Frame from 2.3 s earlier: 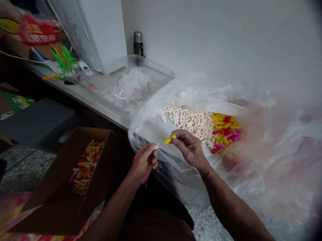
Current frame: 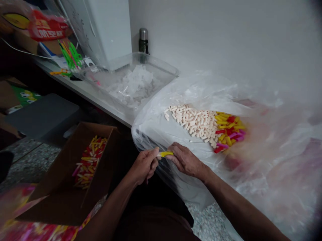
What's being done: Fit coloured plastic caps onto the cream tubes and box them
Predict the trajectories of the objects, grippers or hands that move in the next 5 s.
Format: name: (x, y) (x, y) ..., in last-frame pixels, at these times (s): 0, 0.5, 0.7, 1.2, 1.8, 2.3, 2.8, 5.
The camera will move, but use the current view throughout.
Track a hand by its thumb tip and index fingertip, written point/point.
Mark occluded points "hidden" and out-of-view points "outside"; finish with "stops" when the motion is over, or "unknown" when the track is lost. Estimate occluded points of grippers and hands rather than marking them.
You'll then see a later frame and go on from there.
left hand: (159, 148)/(159, 160) (158, 152)/(161, 151) (159, 151)/(161, 153) (158, 151)/(157, 160) (157, 152)/(159, 155) (158, 151)/(156, 162) (159, 156)/(162, 154) unknown
right hand: (167, 158)/(166, 155) (167, 150)/(170, 158) (168, 150)/(169, 158) (166, 155)/(165, 158) (167, 152)/(168, 160) (165, 159)/(165, 159) (168, 151)/(171, 164) (168, 117)/(169, 115)

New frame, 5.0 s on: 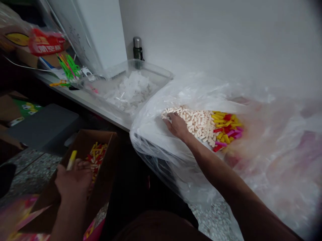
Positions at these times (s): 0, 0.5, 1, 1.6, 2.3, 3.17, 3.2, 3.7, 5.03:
cream tube: hidden hidden (148, 145) (152, 154) (147, 177) hidden hidden hidden hidden
right hand: (165, 120)/(166, 118) (158, 142)/(157, 142) (184, 127)/(185, 123) (154, 151)/(157, 150) (155, 170)/(154, 167) (153, 181)/(154, 173) (155, 182)/(155, 174) (175, 192)/(167, 182) outside

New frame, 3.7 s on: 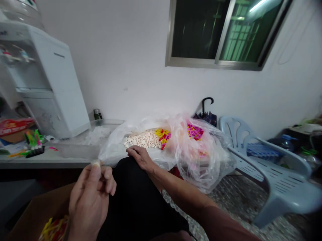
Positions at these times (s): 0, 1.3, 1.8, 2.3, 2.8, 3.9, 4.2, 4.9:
cream tube: (96, 164) hidden hidden (98, 158) (137, 136) (141, 141) stops
right hand: (127, 150)/(127, 155) (116, 160)/(111, 170) (114, 167)/(109, 172) (147, 149)/(146, 151) (148, 147)/(146, 148) (146, 136)/(146, 137) (150, 138)/(149, 137) (145, 134)/(146, 134)

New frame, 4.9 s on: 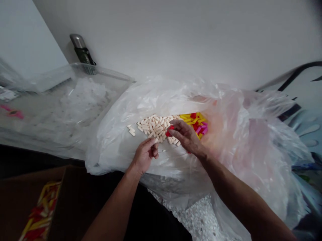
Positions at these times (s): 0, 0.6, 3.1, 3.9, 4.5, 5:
red plastic cap: (170, 131) (162, 139) hidden hidden hidden hidden
cream tube: hidden hidden hidden (159, 141) (149, 146) (149, 145)
right hand: (171, 131)/(171, 126) (165, 140)/(164, 139) (135, 134)/(139, 137) (164, 143)/(161, 142) (185, 122)/(182, 120) (177, 122)/(177, 124)

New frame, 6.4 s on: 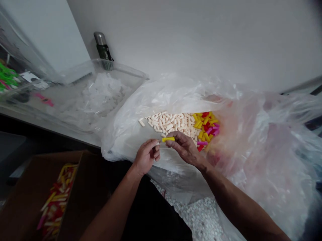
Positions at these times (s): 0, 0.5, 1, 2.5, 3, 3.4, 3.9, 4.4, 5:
large translucent plastic bag: (168, 130) (168, 130) (168, 130) (173, 126) (170, 124) (172, 121) (170, 126) (170, 129) (170, 129)
left hand: (159, 141)/(158, 144) (162, 142)/(160, 146) (163, 142)/(160, 146) (147, 136)/(147, 125) (133, 117)/(128, 114) (131, 112)/(132, 113) (155, 129)/(149, 117) (162, 134)/(162, 133) (153, 139)/(154, 140)

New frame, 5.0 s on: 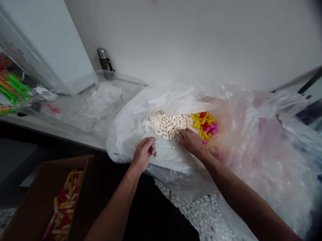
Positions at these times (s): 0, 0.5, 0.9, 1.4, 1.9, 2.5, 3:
cream tube: hidden (166, 139) (166, 140) (162, 144) (157, 138) (157, 141) (157, 143)
left hand: (155, 139)/(155, 141) (158, 140)/(158, 141) (164, 144)/(163, 141) (165, 146)/(166, 140) (159, 140)/(161, 138) (157, 140)/(159, 144) (159, 142)/(158, 146)
right hand: (178, 134)/(179, 134) (170, 137)/(169, 140) (171, 138)/(170, 141) (176, 137)/(171, 134) (194, 124)/(198, 123) (170, 139)/(170, 135) (167, 143)/(166, 143)

